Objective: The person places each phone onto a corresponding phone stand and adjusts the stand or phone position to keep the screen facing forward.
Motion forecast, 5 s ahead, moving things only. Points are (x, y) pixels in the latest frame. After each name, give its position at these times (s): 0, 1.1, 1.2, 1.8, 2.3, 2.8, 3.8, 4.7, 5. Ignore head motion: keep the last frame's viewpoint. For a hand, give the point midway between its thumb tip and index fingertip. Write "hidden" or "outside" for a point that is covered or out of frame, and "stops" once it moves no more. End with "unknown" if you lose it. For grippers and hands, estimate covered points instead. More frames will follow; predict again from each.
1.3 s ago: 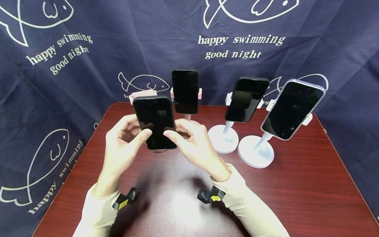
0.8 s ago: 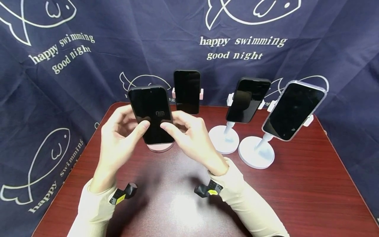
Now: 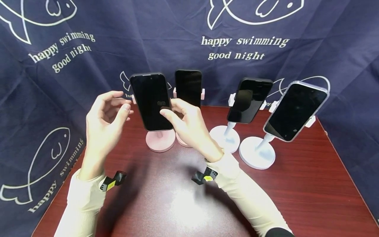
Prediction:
black smartphone: (153, 102) (155, 98) (156, 98) (158, 100) (151, 101) (148, 100) (146, 103) (146, 106) (146, 108)
left hand: (129, 100) (134, 90) (135, 89) (137, 90) (139, 92) (141, 94) (141, 98) (143, 100) (143, 101)
right hand: (164, 109) (165, 104) (165, 104) (166, 106) (162, 106) (158, 105) (157, 113) (159, 103) (161, 104)

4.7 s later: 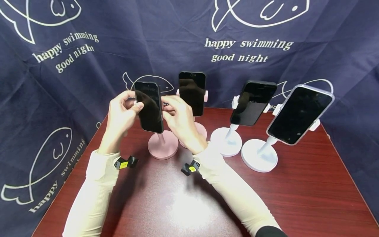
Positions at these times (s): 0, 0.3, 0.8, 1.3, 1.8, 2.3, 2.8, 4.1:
right hand: (163, 104) (164, 105) (164, 106) (167, 107) (170, 107) (168, 109) (166, 109) (166, 100)

